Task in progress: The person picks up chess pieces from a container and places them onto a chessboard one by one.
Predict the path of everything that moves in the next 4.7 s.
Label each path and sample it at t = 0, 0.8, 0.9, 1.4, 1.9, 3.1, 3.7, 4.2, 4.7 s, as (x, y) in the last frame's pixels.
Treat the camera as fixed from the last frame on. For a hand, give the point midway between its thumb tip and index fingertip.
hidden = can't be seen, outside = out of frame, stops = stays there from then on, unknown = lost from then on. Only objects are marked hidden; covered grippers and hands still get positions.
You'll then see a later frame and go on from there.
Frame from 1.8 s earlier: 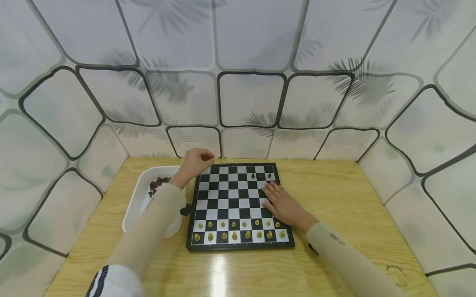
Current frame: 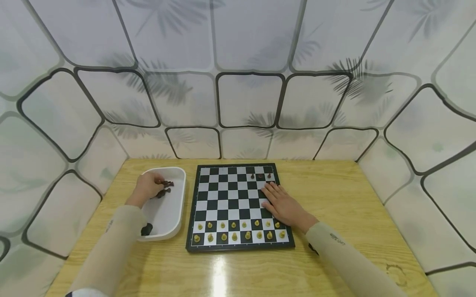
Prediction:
dark brown chess piece: hidden (160, 182) (160, 181) (161, 181) (161, 179) (165, 170) (167, 167) (179, 160) (198, 158)
left hand: (164, 184) (166, 185) (167, 185) (167, 183) (168, 182) (172, 172) (175, 166) (188, 160) (207, 159)

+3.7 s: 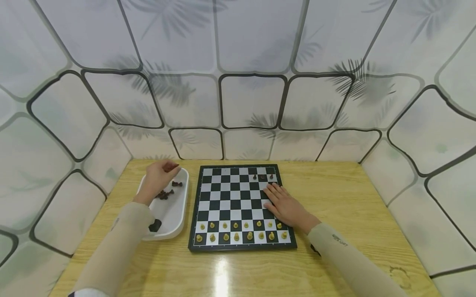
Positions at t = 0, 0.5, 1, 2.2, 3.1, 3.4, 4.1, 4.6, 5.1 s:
dark brown chess piece: (170, 167) (182, 160) (201, 158) (237, 158) (254, 164) (255, 164) (257, 165) stops
left hand: (178, 167) (191, 160) (210, 160) (244, 160) (259, 165) (259, 166) (261, 167) stops

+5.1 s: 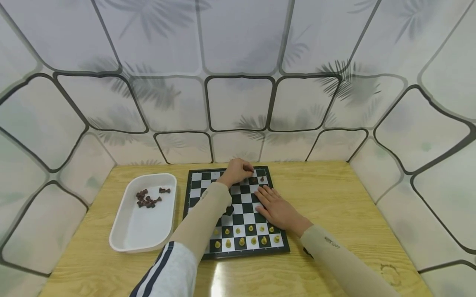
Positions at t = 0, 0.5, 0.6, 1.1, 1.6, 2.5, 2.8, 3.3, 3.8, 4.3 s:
left hand: (254, 172) (253, 172) (253, 171) (253, 169) (253, 169) (253, 170) (253, 169) (239, 162) (208, 161) (171, 166)

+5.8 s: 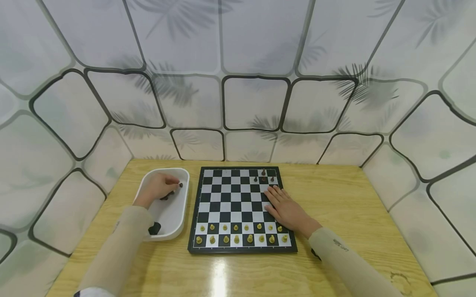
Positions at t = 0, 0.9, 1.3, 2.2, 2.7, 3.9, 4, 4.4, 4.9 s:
tall dark brown chess piece: (179, 185) (179, 184) (179, 183) (180, 186) (177, 179) (172, 174) (172, 174) (174, 173) (184, 165)
left hand: (179, 184) (182, 188) (179, 189) (180, 189) (178, 182) (176, 175) (176, 176) (178, 175) (188, 167)

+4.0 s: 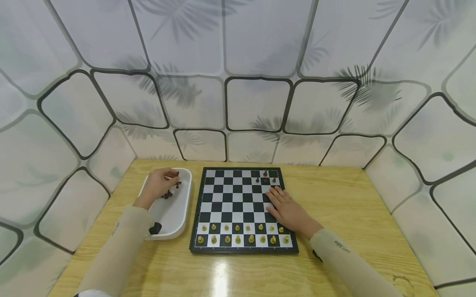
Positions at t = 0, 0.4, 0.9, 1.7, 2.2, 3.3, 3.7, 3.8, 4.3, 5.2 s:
tall dark brown chess piece: (175, 174) (176, 173) (186, 164) (204, 160) (212, 162) (236, 165) (242, 166) (244, 167) (246, 170) (247, 171)
left hand: (179, 175) (180, 175) (191, 167) (209, 162) (216, 164) (240, 169) (246, 170) stops

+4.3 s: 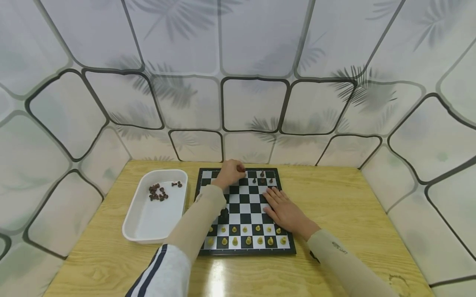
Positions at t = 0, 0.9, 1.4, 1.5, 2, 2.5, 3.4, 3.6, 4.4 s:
left hand: (245, 173) (245, 173) (246, 172) (245, 170) (234, 163) (207, 159) (175, 172) (174, 176) (178, 183)

